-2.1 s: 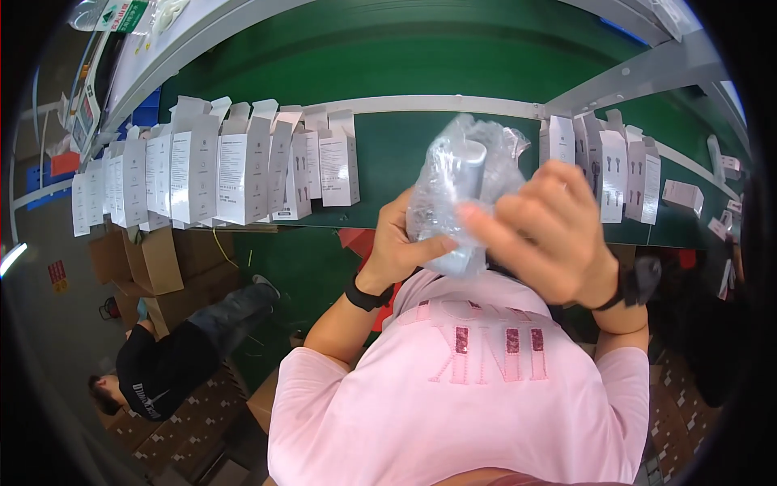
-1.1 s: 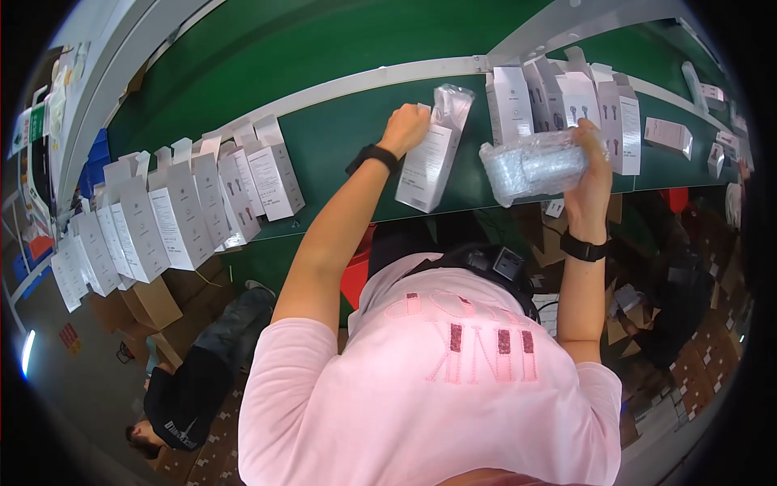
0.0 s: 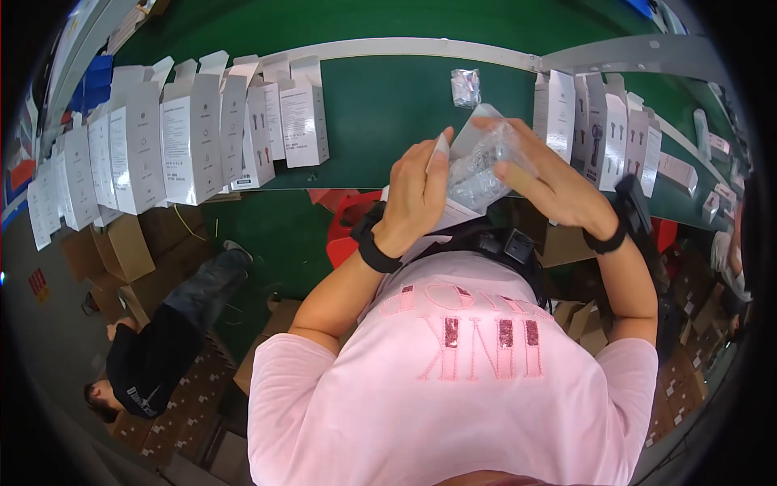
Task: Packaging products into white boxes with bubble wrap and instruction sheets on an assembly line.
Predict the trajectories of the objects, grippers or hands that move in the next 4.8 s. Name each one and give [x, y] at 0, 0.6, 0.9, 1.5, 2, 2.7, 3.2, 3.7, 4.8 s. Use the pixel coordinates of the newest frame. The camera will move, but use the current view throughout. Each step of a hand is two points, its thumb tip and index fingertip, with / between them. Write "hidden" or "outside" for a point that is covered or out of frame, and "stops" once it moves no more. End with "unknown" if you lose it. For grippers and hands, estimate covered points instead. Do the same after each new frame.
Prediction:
bubble-wrapped handheld fan: [483, 170] [403, 170] [391, 176] [440, 209] [392, 161] [486, 150] hidden hidden hidden
white product box: [447, 207] [390, 166] [374, 167] [421, 202] [379, 170] [459, 211] [481, 230] [488, 195] [610, 233]
small clear accessory bag: [465, 87] [465, 87] [465, 87] [465, 87] [465, 87] [494, 94] [500, 126] [504, 161] hidden
left hand: [443, 154]/[452, 139] [366, 159]/[384, 133] [355, 161]/[374, 134] [428, 187]/[444, 160] [373, 147]/[382, 130] [442, 100]/[498, 136] [499, 152]/[518, 135] [482, 234]/[477, 112] [575, 218]/[588, 173]
right hand: [502, 161]/[485, 137] [424, 187]/[411, 159] [443, 177]/[423, 166] [458, 239]/[467, 235] [472, 93]/[489, 84] [486, 97]/[513, 93] [539, 190]/[555, 200] [550, 157]/[546, 116] [585, 241]/[598, 191]

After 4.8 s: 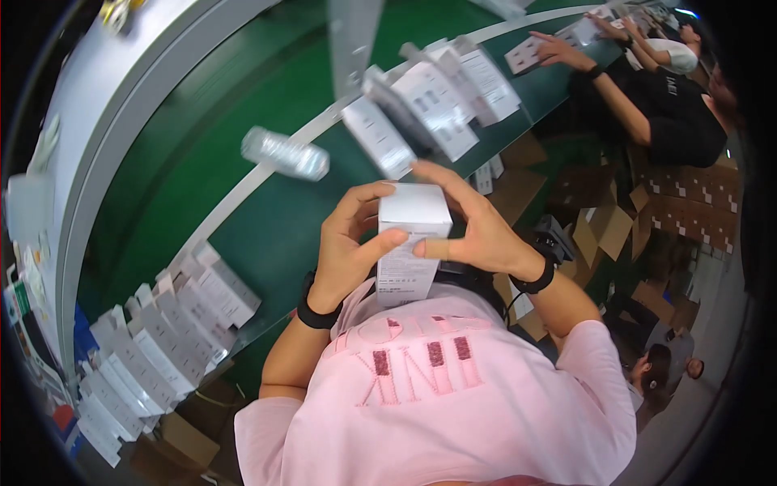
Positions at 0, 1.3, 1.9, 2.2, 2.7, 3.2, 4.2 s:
white product box: [410, 241] [534, 63] stops
white product box: hidden [421, 163] [432, 245] [411, 271] [338, 290] [321, 234] [321, 234]
accessory bag with blue lanyard: hidden [410, 170] [370, 177] [356, 179] [339, 183] [340, 176] [340, 176]
bubble-wrapped handheld fan: hidden outside outside outside outside [431, 43] [464, 188]
left hand: [405, 235]/[392, 187] [446, 216]/[374, 170] [457, 270]/[410, 205] [437, 282]/[402, 222] [336, 293]/[316, 270] [303, 243]/[274, 243] [475, 223]/[445, 189]
right hand: [424, 248]/[406, 194] [521, 27]/outside [470, 230]/[466, 226] [441, 259]/[435, 260] [365, 172]/[363, 167] [383, 11]/outside [483, 224]/[421, 136]

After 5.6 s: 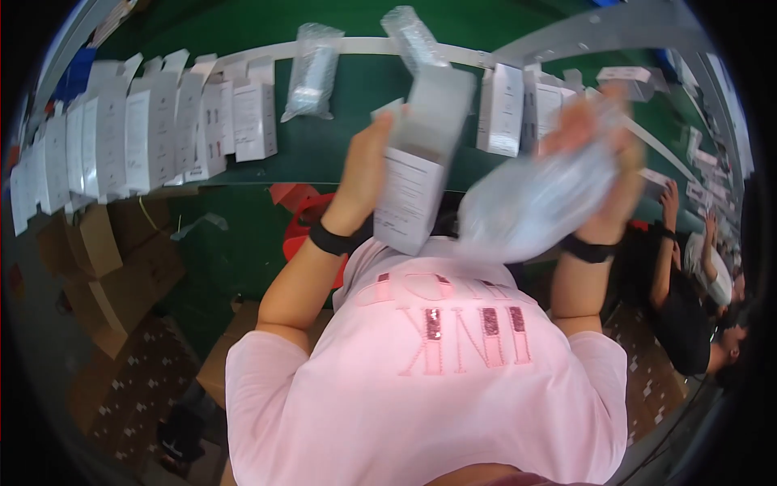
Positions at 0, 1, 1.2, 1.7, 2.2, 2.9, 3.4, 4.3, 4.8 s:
white product box: [415, 182] [298, 203] [305, 176] [426, 205] [431, 222] [452, 234] [450, 217] [474, 215] [657, 174]
accessory bag with blue lanyard: [443, 108] [443, 108] [439, 107] [443, 129] [442, 187] hidden hidden hidden hidden
bubble-wrapped handheld fan: [540, 197] [282, 190] [284, 144] hidden hidden hidden hidden hidden hidden
left hand: [387, 119]/[410, 119] [254, 188]/[271, 161] [249, 154]/[273, 129] [394, 95]/[450, 119] [402, 217]/[422, 127] [453, 224]/[484, 164] [457, 207]/[471, 136] [497, 190]/[511, 152] [508, 26]/outside
right hand: [635, 140]/[601, 85] [452, 99]/[459, 93] [432, 113]/[453, 107] [479, 128]/[481, 109] [556, 152]/[560, 93] [501, 216]/[506, 158] [502, 200]/[496, 160] [503, 215]/[533, 158] [660, 180]/[677, 189]

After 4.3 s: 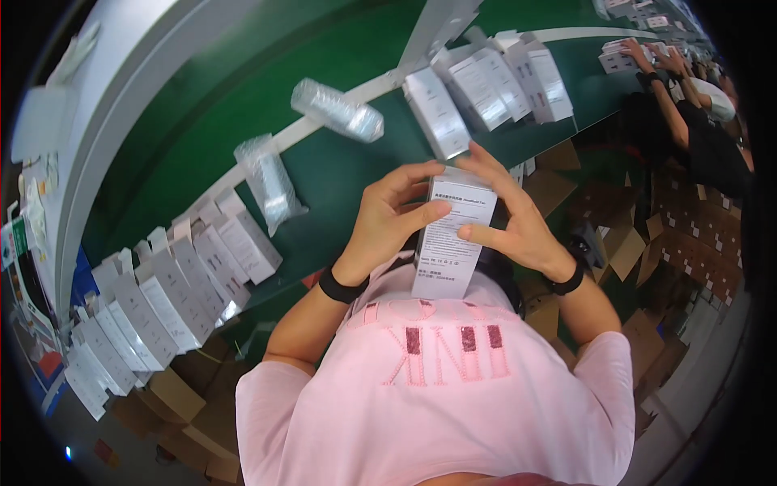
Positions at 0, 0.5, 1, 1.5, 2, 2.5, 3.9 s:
white product box: [452, 237] [600, 61] [583, 67] stops
bubble-wrapped handheld fan: [338, 111] [338, 111] [338, 111] [338, 111] [355, 104] [409, 154] [434, 135]
white product box: hidden [428, 8] [366, 2] [363, 225] [367, 223] [353, 210] [353, 210]
left hand: [452, 212]/[448, 169] [387, 38]/outside [357, 32]/outside [331, 194]/[354, 183] [361, 197]/[364, 193] [365, 194]/[315, 185] [333, 175]/[323, 185]
right hand: [468, 231]/[468, 163] [607, 64]/[626, 60] [605, 65]/[618, 52] [396, 119]/[380, 86] [330, 108]/[343, 81] [380, 189]/[358, 118] [440, 85]/[433, 80]

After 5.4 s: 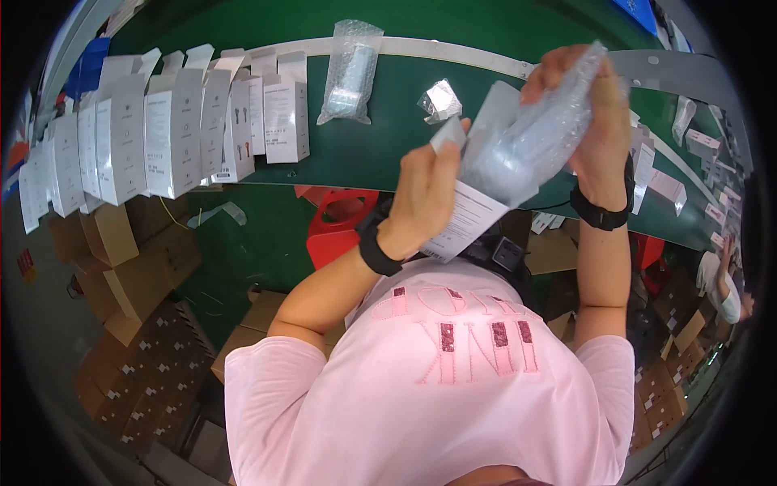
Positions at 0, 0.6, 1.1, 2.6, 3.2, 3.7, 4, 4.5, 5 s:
bubble-wrapped handheld fan: [540, 131] [370, 169] hidden hidden hidden hidden hidden hidden hidden
white product box: [467, 209] [370, 193] [426, 205] [571, 264] [691, 251] [716, 220] [716, 220] hidden hidden
small clear accessory bag: [439, 101] [435, 100] [420, 153] hidden hidden hidden hidden hidden hidden
bubble-wrapped handheld fan: hidden hidden hidden hidden [670, 101] [670, 101] [660, 103] [685, 237] [646, 254]
left hand: [450, 148]/[465, 129] [333, 168]/[350, 142] [397, 124]/[435, 113] [549, 252]/[561, 206] [576, 220]/[572, 197] [554, 222]/[553, 203] [543, 213]/[541, 183] [631, 247]/[659, 201] [592, 288]/[611, 221]
right hand: [596, 80]/[550, 74] [460, 106]/[440, 87] [478, 128]/[450, 108] [550, 276]/[579, 223] [671, 238]/[687, 253] [659, 99]/[677, 112] [657, 100]/[660, 107] [699, 311]/[732, 253] [637, 267]/[664, 274]

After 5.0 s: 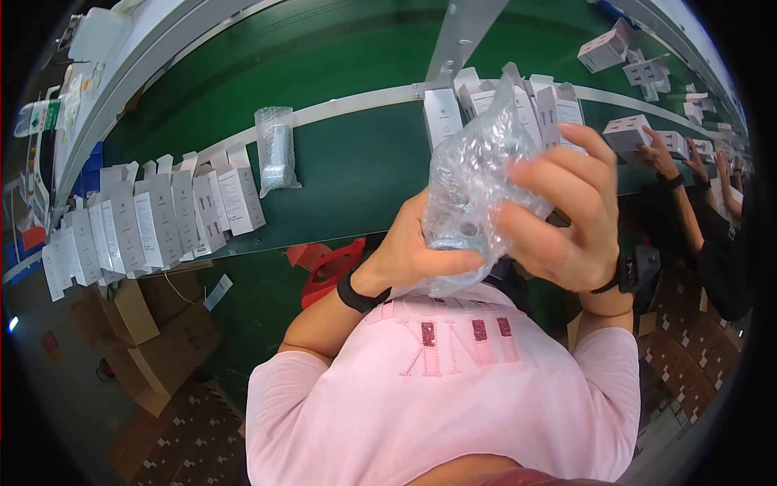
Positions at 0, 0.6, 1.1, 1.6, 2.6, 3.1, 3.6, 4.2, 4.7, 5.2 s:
bubble-wrapped handheld fan: [476, 194] [388, 205] [328, 142] outside hidden hidden hidden hidden hidden hidden
white product box: [442, 115] [442, 115] [442, 115] [446, 133] [454, 182] [374, 184] [349, 226] [274, 227] [267, 231] [275, 219]
bubble-wrapped handheld fan: [277, 151] [277, 151] [277, 151] [277, 151] [277, 151] [277, 151] [277, 151] [241, 145] [269, 128] [292, 119]
left hand: [476, 263]/[485, 187] [379, 204]/[428, 236] [299, 167]/[315, 156] [324, 190]/[297, 169] [427, 214]/[404, 145] [328, 176]/[365, 175] [316, 202]/[355, 195] [288, 271]/[253, 205] [260, 188]/[297, 168] [279, 170]/[328, 157]
right hand: [498, 217]/[515, 204] [422, 226]/[404, 192] [329, 92]/[340, 92] outside [515, 193]/[543, 132] [374, 151]/[370, 143] [324, 109]/[339, 102] [223, 163]/[226, 111] [186, 138]/[169, 130] [228, 132]/[179, 110]

